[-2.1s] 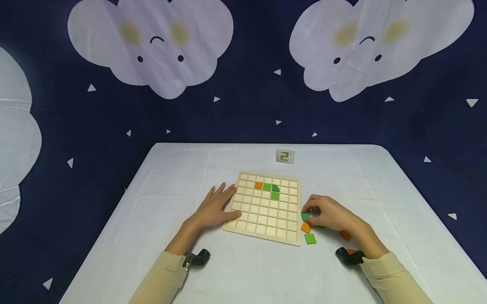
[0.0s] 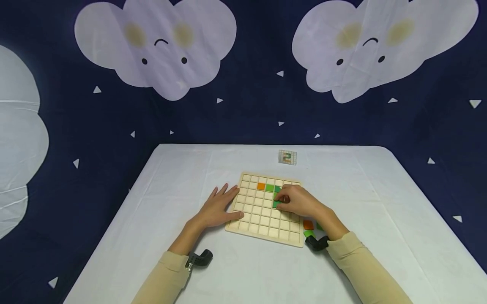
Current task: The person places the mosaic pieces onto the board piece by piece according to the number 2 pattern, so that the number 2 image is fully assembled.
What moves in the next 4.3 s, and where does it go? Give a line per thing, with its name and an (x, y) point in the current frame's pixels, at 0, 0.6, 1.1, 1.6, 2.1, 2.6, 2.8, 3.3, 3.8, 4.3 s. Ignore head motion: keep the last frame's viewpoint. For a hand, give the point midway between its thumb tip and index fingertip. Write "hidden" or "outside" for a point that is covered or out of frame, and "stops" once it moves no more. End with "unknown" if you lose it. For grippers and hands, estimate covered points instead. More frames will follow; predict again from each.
light green square tile: (322, 226) (322, 226) (322, 226) (322, 226) (323, 226) (323, 225) (322, 223) (316, 215) (304, 209) (294, 205)
right hand: (276, 206) (287, 197) (302, 204) (313, 216) (320, 225) (322, 227) (321, 225) (315, 217) (304, 210) (293, 206)

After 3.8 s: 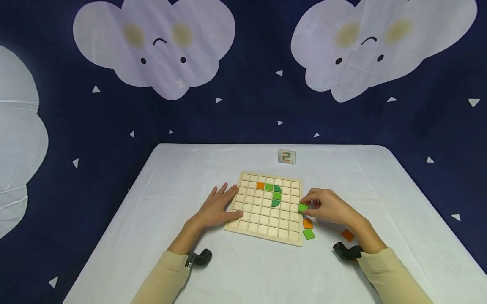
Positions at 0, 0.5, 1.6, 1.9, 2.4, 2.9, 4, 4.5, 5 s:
light green square tile: (303, 208) (292, 204) (273, 201) (271, 201) (267, 202) stops
right hand: (303, 210) (292, 205) (272, 203) (269, 203) (265, 204) (266, 204) (294, 196) (308, 197) (315, 201)

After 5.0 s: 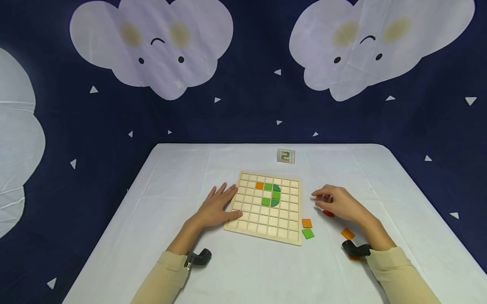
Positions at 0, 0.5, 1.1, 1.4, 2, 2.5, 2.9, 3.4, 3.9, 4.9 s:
red quarter-circle tile: (328, 213) (328, 213) (327, 213) (321, 214) (312, 212) (309, 209) (304, 207) (289, 203) (276, 200) (257, 201)
right hand: (315, 200) (322, 201) (329, 207) (324, 211) (313, 212) (310, 211) (305, 208) (290, 204) (275, 202) (257, 203)

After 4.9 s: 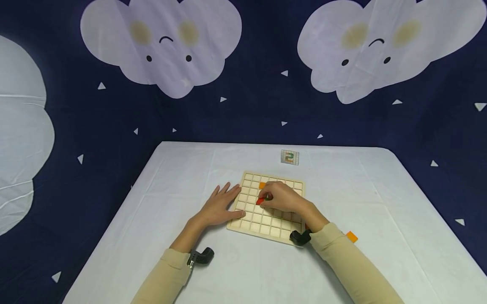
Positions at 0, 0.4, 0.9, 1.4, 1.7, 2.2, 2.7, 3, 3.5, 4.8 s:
right hand: (260, 204) (260, 204) (261, 203) (261, 203) (261, 201) (265, 198) (280, 199) (288, 202) (299, 211) (309, 238)

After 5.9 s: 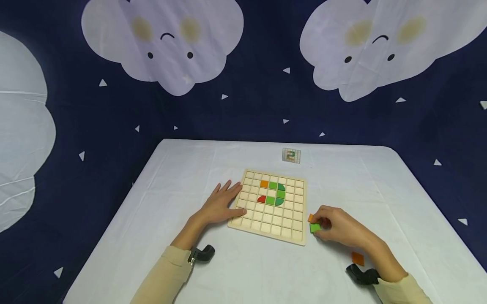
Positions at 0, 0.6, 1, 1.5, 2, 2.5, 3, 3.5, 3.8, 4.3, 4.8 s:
light green square tile: (315, 228) (297, 218) (287, 213) (277, 208) (270, 203) (263, 204) (260, 206) stops
right hand: (314, 229) (296, 220) (286, 215) (275, 210) (267, 205) (261, 206) (259, 210) (263, 207) (272, 205) (284, 204) (296, 206)

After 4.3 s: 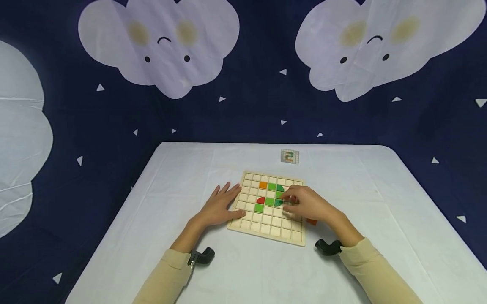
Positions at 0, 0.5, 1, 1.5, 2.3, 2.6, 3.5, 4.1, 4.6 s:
orange square tile: (311, 221) (311, 221) (311, 221) (313, 219) (310, 217) (304, 216) (286, 212) (271, 213) (261, 216)
right hand: (283, 205) (295, 207) (305, 211) (311, 220) (309, 219) (304, 218) (284, 214) (269, 216) (260, 218)

